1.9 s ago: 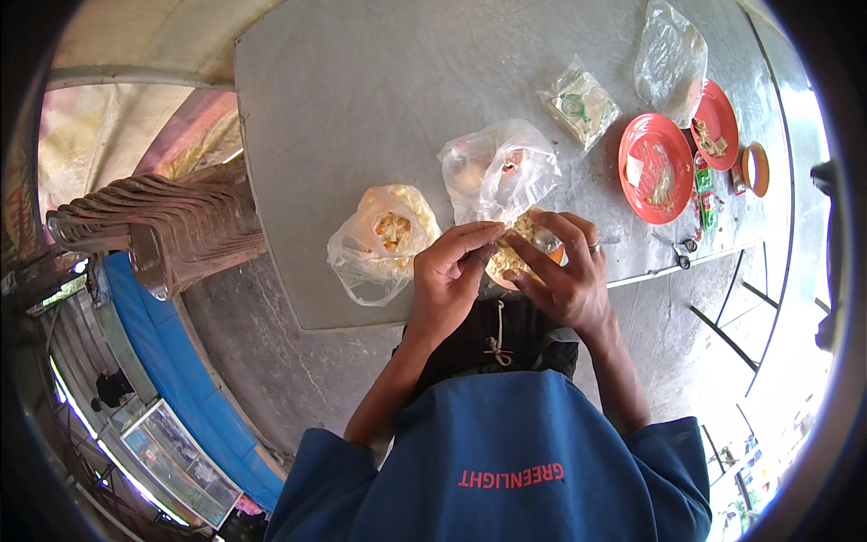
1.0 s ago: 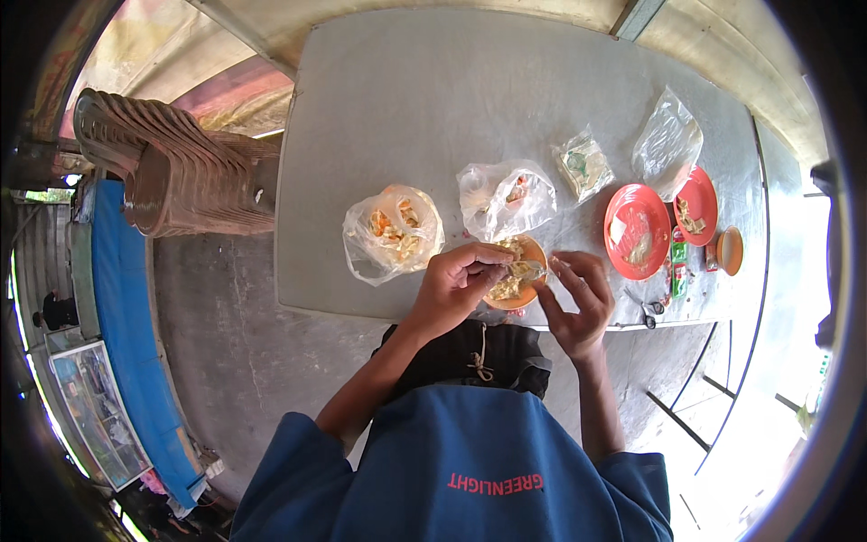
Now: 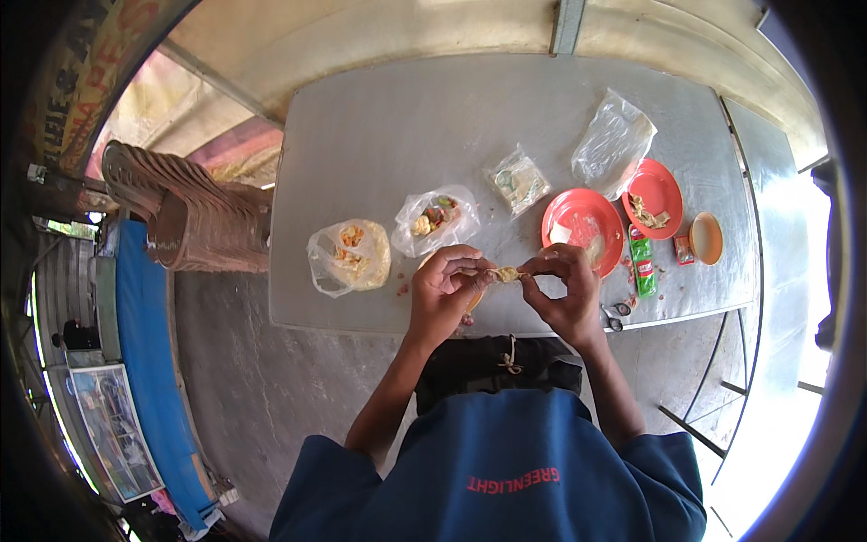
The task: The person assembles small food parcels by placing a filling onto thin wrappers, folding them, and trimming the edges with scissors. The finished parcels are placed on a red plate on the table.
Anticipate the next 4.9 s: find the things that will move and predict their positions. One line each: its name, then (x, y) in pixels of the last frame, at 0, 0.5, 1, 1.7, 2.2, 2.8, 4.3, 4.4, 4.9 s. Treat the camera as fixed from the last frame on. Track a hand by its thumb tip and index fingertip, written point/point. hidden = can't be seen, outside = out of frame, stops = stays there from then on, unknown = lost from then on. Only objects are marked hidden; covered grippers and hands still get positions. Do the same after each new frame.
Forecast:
small filled dough parcel: (507, 274) (555, 245) (544, 251) (432, 251) (424, 253) (435, 249) (658, 208) (655, 209) (654, 219)
left hand: (487, 277)/(476, 253) (527, 250)/(511, 239) (514, 263)/(491, 254) (411, 257)/(392, 246) (414, 258)/(421, 245) (420, 252)/(429, 238) (598, 242)/(594, 227) (594, 244)/(590, 229) (581, 254)/(576, 241)
right hand: (524, 278)/(545, 250) (565, 259)/(587, 220) (554, 262)/(573, 221) (455, 263)/(476, 224) (444, 272)/(475, 243) (455, 270)/(486, 239) (648, 216)/(655, 193) (647, 216)/(653, 194) (647, 223)/(649, 198)

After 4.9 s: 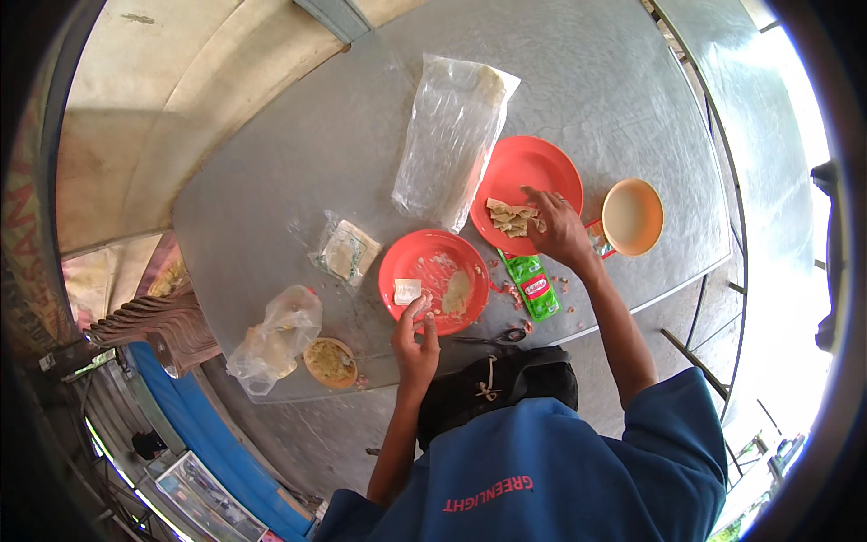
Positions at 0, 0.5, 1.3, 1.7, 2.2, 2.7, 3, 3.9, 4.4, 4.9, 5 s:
thin pale dough wrapper: (408, 291) (408, 291) (415, 285) (428, 276) (433, 269) (433, 270) (422, 281) (314, 368) stops
metal spoon: (373, 348) (373, 348) (373, 348) (373, 348) (373, 348) (373, 348) (373, 348) (373, 348) (364, 353) (354, 362) (352, 362)
left hand: (430, 314)/(424, 298) (405, 348)/(399, 333) (333, 398)/(329, 387) (310, 387)/(309, 375) (316, 370)/(318, 358) stops
right hand: (533, 221)/(528, 188) (494, 282)/(491, 259) (417, 286)/(407, 262) (427, 276)/(427, 253) (434, 274)/(444, 253) (433, 274)/(442, 253) (436, 275)/(438, 265) (380, 353)/(377, 340) (369, 360)/(369, 356) (359, 367)/(358, 364) (355, 367)/(355, 363)

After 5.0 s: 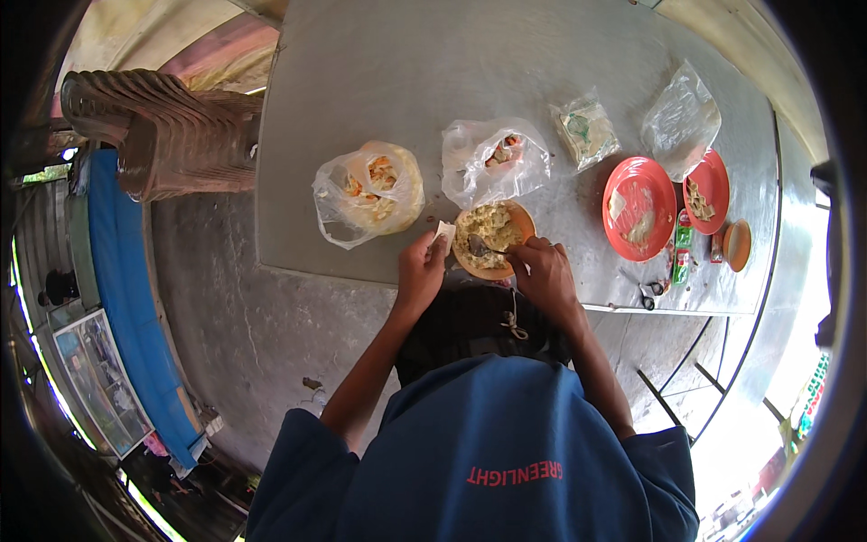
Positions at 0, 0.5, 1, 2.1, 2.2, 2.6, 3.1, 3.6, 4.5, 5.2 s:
thin pale dough wrapper: (444, 236) (452, 237) (452, 232) (475, 230) (470, 229) (481, 239) (518, 247) (522, 259) (505, 299) (479, 244)
metal spoon: (503, 253) (498, 251) (524, 258) (541, 251) (541, 247) (525, 263) hidden hidden (554, 289) (554, 289)
left hand: (444, 238)/(444, 233) (453, 240)/(452, 236) (450, 231)/(456, 229) (464, 214)/(484, 210) (461, 213)/(481, 208) (472, 221)/(491, 216) (500, 237)/(520, 235) (512, 256)/(523, 255) (488, 296)/(498, 283) (473, 264)/(482, 239)
right hand: (514, 259)/(512, 254) (506, 257)/(508, 251) (529, 266)/(530, 259) (575, 262)/(564, 242) (571, 257)/(563, 244) (530, 261)/(530, 241) (517, 263)/(517, 239) (530, 282)/(534, 258) (520, 314)/(521, 306) (502, 248)/(502, 241)

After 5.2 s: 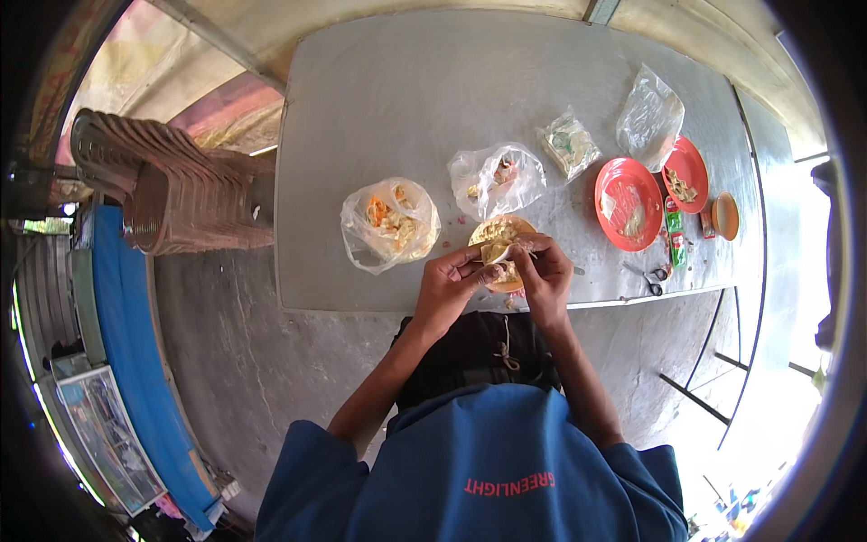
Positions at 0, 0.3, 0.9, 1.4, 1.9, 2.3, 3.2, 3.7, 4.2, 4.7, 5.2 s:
thin pale dough wrapper: (496, 251) (495, 234) (501, 224) (515, 222) (542, 242) (599, 250) (667, 221) (668, 210) (671, 220) (668, 226) (658, 239)
left hand: (494, 268)/(497, 246) (483, 247)/(489, 230) (484, 230)/(492, 218) (494, 231)/(503, 218) (528, 247)/(536, 234) (582, 251)/(591, 237) (653, 231)/(646, 191) (653, 218)/(655, 200) (658, 225)/(660, 214) (646, 230)/(651, 219) (641, 248)/(642, 234)
right hand: (517, 251)/(515, 245) (510, 244)/(518, 233) (515, 236)/(530, 214) (526, 244)/(533, 212) (560, 258)/(569, 238) (608, 260)/(637, 236) (681, 234)/(697, 199) (681, 224)/(694, 197) (680, 226)/(694, 210) (681, 241)/(695, 215) (664, 257)/(673, 243)

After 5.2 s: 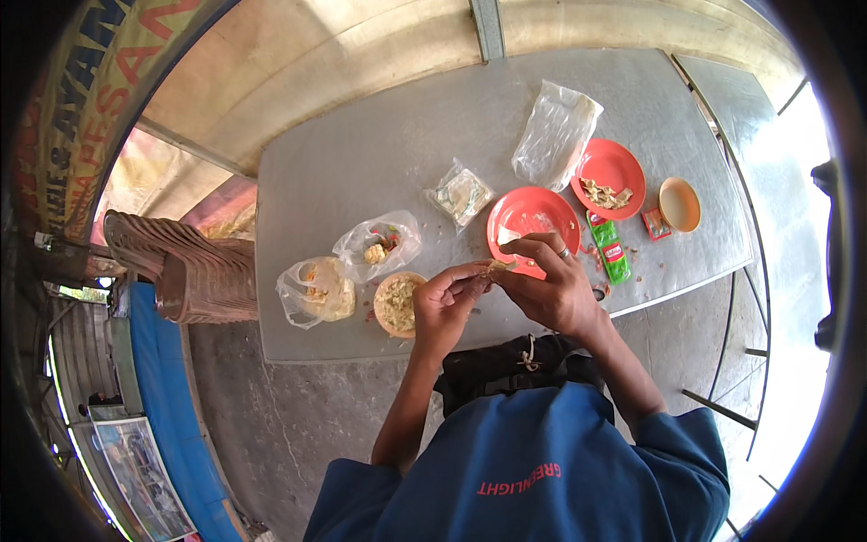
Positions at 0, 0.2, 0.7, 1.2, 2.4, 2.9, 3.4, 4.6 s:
thin pale dough wrapper: (496, 267) (484, 273) (437, 278) (447, 294) (460, 272) (541, 233) (559, 221) (562, 215)
left hand: (480, 280)/(484, 267) (470, 284)/(471, 271) (423, 285)/(429, 272) (426, 292)/(439, 286) (444, 270)/(445, 267) (519, 242)/(517, 235) (543, 236)/(542, 227) (555, 232)/(523, 201)
right hand: (511, 284)/(499, 268) (496, 284)/(488, 266) (448, 290)/(446, 272) (458, 306)/(472, 286) (478, 278)/(494, 259) (558, 238)/(573, 212) (580, 221)/(589, 191) (587, 224)/(597, 186)

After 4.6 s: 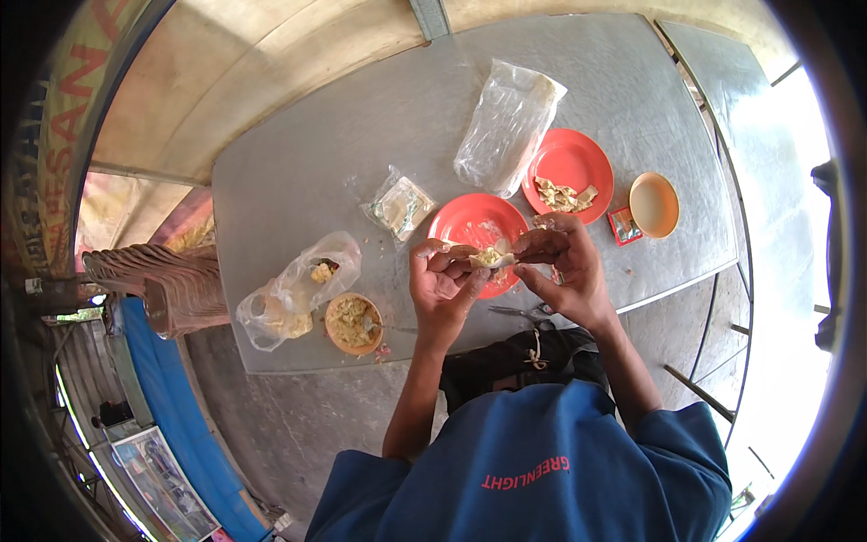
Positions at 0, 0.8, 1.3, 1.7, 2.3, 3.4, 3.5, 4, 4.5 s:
thin pale dough wrapper: (490, 257) (468, 284) (390, 312) (349, 326) (318, 312) (389, 313) (414, 310) (526, 258) (549, 208)
left hand: (483, 275)/(446, 240) (464, 297)/(437, 257) (377, 317)/(367, 272) (339, 324)/(332, 282) (310, 316)/(306, 278) (382, 312)/(376, 269) (401, 310)/(395, 265) (502, 259)/(494, 225) (531, 214)/(515, 186)
right hand: (519, 269)/(535, 222) (496, 292)/(514, 268) (418, 323)/(434, 298) (367, 331)/(377, 313) (341, 314)/(341, 310) (406, 337)/(391, 336) (429, 324)/(423, 322) (555, 287)/(553, 273) (575, 221)/(597, 181)

